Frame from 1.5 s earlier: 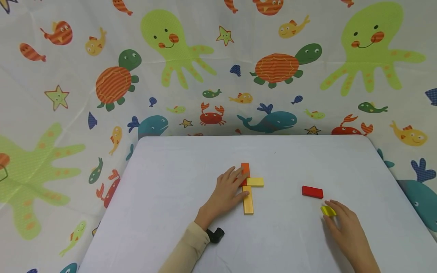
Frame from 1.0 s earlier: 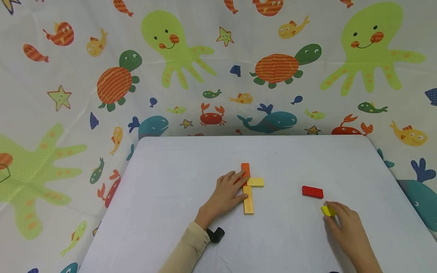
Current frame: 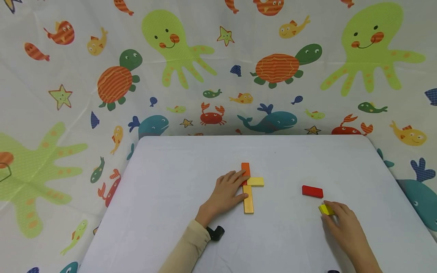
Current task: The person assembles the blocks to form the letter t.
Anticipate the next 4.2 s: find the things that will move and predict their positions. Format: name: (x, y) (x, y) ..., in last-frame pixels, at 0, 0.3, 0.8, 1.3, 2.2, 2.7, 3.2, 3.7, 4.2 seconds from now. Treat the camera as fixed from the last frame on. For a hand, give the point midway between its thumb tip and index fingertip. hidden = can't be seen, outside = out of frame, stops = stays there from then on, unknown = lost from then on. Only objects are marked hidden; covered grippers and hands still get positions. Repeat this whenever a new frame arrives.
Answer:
small bright yellow square block: (326, 210) (324, 209) (320, 208) (314, 206) (305, 204) (301, 204) (298, 203) (294, 203) (289, 202)
right hand: (321, 212) (319, 211) (316, 210) (309, 209) (300, 206) (296, 207) (292, 206) (288, 205) (283, 206)

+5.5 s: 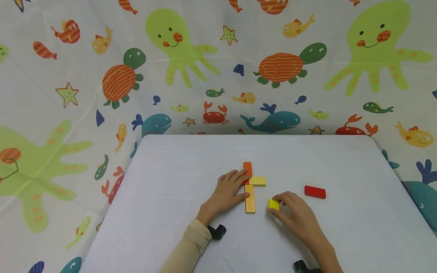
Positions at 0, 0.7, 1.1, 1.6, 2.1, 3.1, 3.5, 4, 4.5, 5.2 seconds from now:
small bright yellow square block: (274, 205) (271, 208) (270, 211) (270, 211) (267, 209) (266, 209) (262, 207) (258, 204) stops
orange rectangular block: (248, 168) (248, 168) (248, 168) (247, 167) (246, 163) (247, 158) stops
long yellow-orange block: (250, 199) (250, 199) (250, 199) (249, 197) (249, 190) (250, 185) stops
pale yellow rectangular block: (257, 180) (257, 180) (257, 180) (256, 180) (256, 174) (257, 169) stops
red rectangular block: (246, 182) (246, 182) (246, 182) (245, 180) (245, 175) (245, 170) stops
right hand: (267, 208) (265, 212) (263, 215) (263, 215) (261, 213) (260, 212) (255, 210) (252, 208) (251, 207) (261, 193)

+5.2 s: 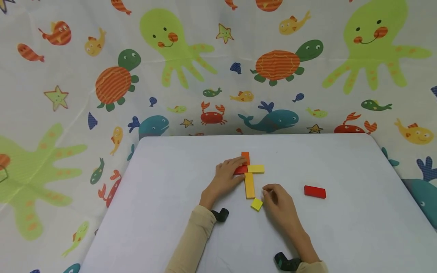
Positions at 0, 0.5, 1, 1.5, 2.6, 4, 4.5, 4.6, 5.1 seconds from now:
left hand: (243, 169) (240, 169) (238, 169) (238, 170) (238, 170) (230, 163) (231, 164) (232, 165) (241, 168)
right hand: (261, 192) (260, 176) (258, 168) (257, 169) (256, 170) (247, 170) stops

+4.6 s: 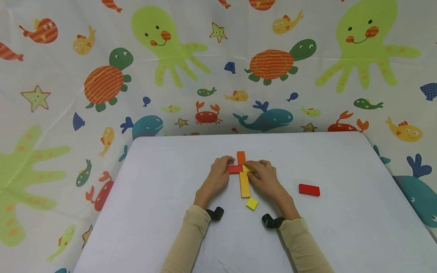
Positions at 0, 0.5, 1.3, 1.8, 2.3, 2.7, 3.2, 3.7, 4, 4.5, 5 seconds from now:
left hand: (227, 165) (236, 168) stops
right hand: (242, 170) (242, 170) (243, 170) (242, 170) (242, 171) (241, 172) (241, 172) (241, 172) (241, 171) (244, 172) (250, 185)

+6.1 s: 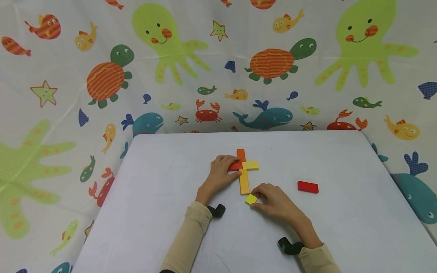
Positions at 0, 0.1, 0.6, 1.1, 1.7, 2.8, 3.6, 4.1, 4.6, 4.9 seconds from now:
right hand: (248, 203) (248, 203) (248, 202) (248, 202) (249, 202) (251, 191) (253, 191) (257, 191) (258, 191) (263, 191)

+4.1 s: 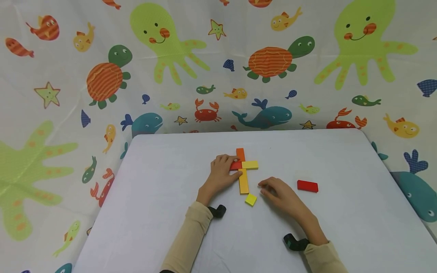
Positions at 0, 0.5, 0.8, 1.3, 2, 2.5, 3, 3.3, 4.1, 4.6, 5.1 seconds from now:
red rectangular block: (307, 186) (307, 186) (307, 186) (307, 186) (307, 186) (306, 185) (306, 185) (306, 185) (303, 186) (296, 187) (287, 190)
right hand: (256, 191) (257, 191) (262, 190) (277, 189) (297, 184) (297, 185) (298, 186) (299, 187) (298, 186) (290, 188) (281, 192)

